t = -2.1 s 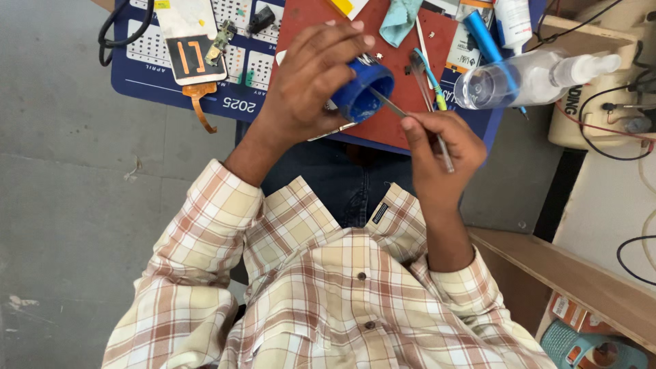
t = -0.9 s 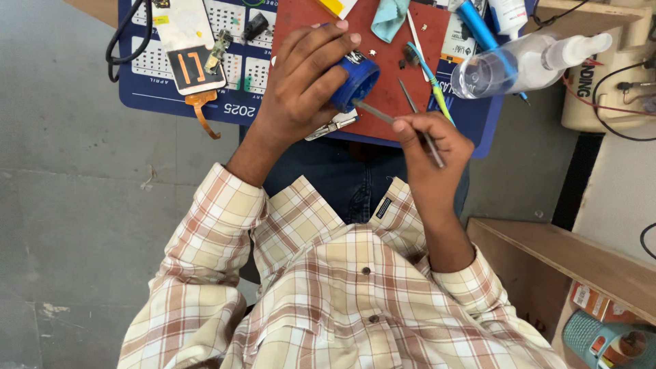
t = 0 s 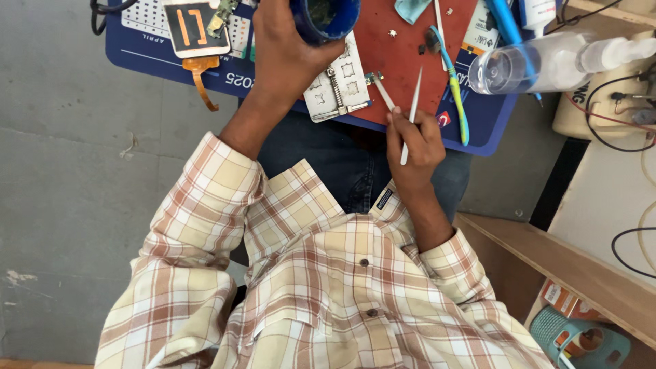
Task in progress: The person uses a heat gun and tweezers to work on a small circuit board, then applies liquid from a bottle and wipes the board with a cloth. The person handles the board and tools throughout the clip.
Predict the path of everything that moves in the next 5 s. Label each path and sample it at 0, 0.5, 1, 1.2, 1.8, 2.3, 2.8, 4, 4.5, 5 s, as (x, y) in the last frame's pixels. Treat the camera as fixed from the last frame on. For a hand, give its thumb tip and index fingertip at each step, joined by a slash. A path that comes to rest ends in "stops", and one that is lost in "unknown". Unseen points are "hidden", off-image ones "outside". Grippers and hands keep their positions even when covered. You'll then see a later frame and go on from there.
blue plastic jar: (326, 16) (324, 18) (325, 20) (320, 14) outside outside outside outside stops
flat metal spatula: (384, 95) (378, 94) (384, 97) (383, 103) (363, 23) hidden hidden hidden hidden outside
metal tweezers: (412, 116) (406, 115) (410, 120) (410, 127) (455, 89) (420, 102) hidden (462, 132) (452, 132) (447, 128)
left hand: (342, 33)/outside (343, 35)/outside (344, 36)/outside (344, 39)/outside (358, 35)/outside outside outside unknown
right hand: (390, 114)/(394, 111) (385, 118)/(388, 117) (389, 118)/(392, 117) (389, 121)/(394, 121) (443, 92)/(454, 62) (386, 144)/(401, 112) outside (450, 113)/(457, 91) (439, 119)/(448, 100) (431, 117)/(437, 108)

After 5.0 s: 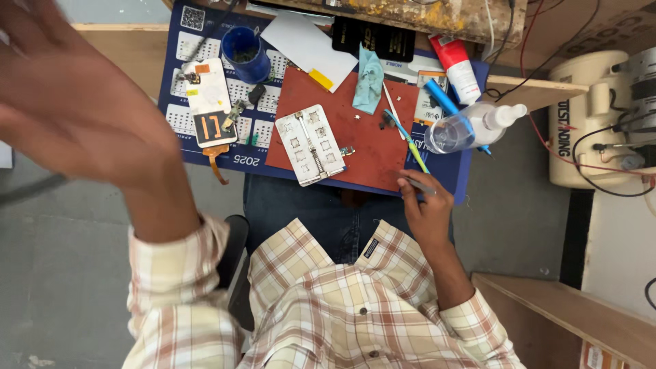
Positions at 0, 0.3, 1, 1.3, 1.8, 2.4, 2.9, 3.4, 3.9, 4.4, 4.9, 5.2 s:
metal tweezers: (417, 184) (414, 191) (409, 204) (407, 205) (412, 199) (413, 199) (416, 198) (415, 196) (415, 194) (421, 194) (414, 192) (416, 196)
black heat gun: hidden (174, 117) (253, 132) (274, 136) (280, 154) (276, 153) (271, 158) (271, 158) (269, 157) (269, 158) (277, 159) (273, 153)
right hand: (403, 177)/(406, 170) (400, 180)/(402, 173) (400, 191)/(404, 186) (399, 197)/(405, 186) (405, 191)/(408, 182) (408, 190)/(408, 181) (409, 187)/(410, 184) (408, 186)/(414, 181) stops

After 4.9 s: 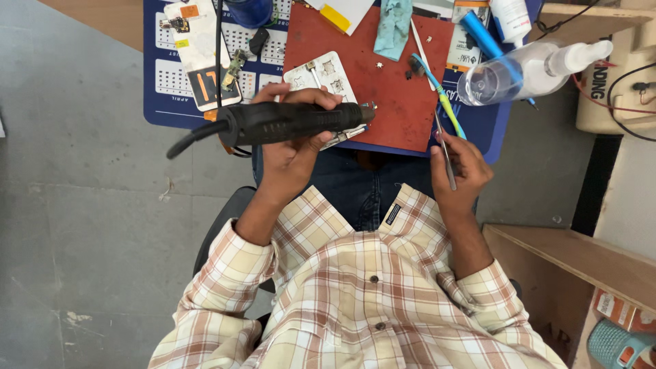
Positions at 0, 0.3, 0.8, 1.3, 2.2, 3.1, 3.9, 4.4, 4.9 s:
black heat gun: (290, 121) (285, 114) (287, 115) (285, 116) (289, 118) (283, 113) (283, 108) (286, 115) (291, 116)
left hand: (334, 132)/(291, 93) (326, 129)/(294, 93) (328, 128)/(297, 93) (326, 130)/(291, 95) (331, 132)/(299, 95) (323, 121)/(276, 78) (323, 121)/(282, 78) (326, 123)/(285, 83) (333, 127)/(294, 86)
right hand: (439, 145)/(445, 133) (441, 145)/(444, 135) (442, 145)/(447, 142) (442, 145)/(445, 146) stops

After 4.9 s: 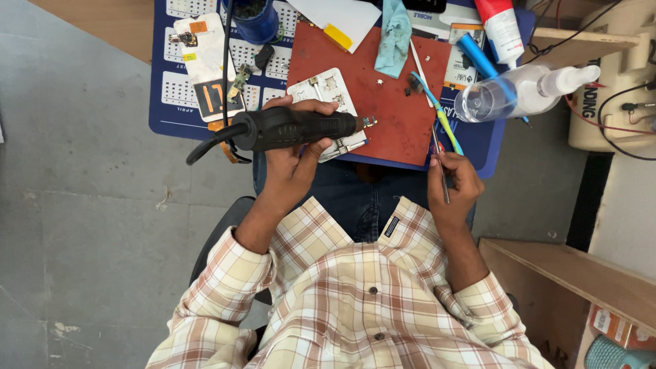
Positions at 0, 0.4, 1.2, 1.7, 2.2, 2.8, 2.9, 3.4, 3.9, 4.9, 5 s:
metal tweezers: (441, 167) (440, 168) (439, 169) (441, 166) (440, 166) (438, 166) (419, 166) (385, 163) stops
left hand: (334, 138)/(298, 99) (333, 140)/(302, 105) (336, 143)/(299, 110) (336, 143)/(306, 107) (333, 145)/(302, 111) (332, 140)/(307, 109) (333, 141)/(314, 112) (335, 142)/(301, 112) stops
right hand: (436, 158)/(441, 161) (436, 159)/(439, 162) (435, 159)/(439, 161) (436, 159)/(441, 161) (435, 158)/(439, 161) (431, 159)/(433, 160) (415, 162)/(418, 162) (381, 161)/(386, 159) stops

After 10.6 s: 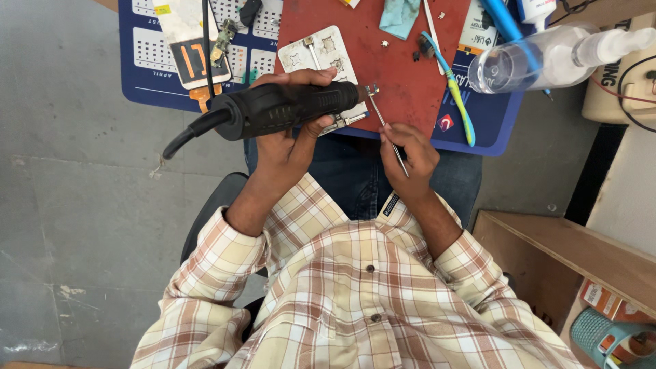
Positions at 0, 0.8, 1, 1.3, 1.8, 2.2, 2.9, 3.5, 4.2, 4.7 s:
black heat gun: (285, 107) (284, 107) (284, 107) (283, 108) (282, 108) (282, 109) (280, 121) (282, 142) stops
left hand: (335, 117)/(294, 76) (334, 116)/(293, 77) (334, 117)/(293, 77) (334, 117)/(292, 77) (333, 117)/(292, 79) (334, 118)/(291, 79) (332, 125)/(289, 89) (336, 146)/(294, 104) stops
right hand: (385, 133)/(388, 130) (384, 135)/(386, 131) (385, 135)/(386, 131) (385, 134)/(386, 131) (384, 136)/(386, 133) (381, 137)/(385, 134) (380, 141)/(385, 138) (381, 146)/(387, 147) stops

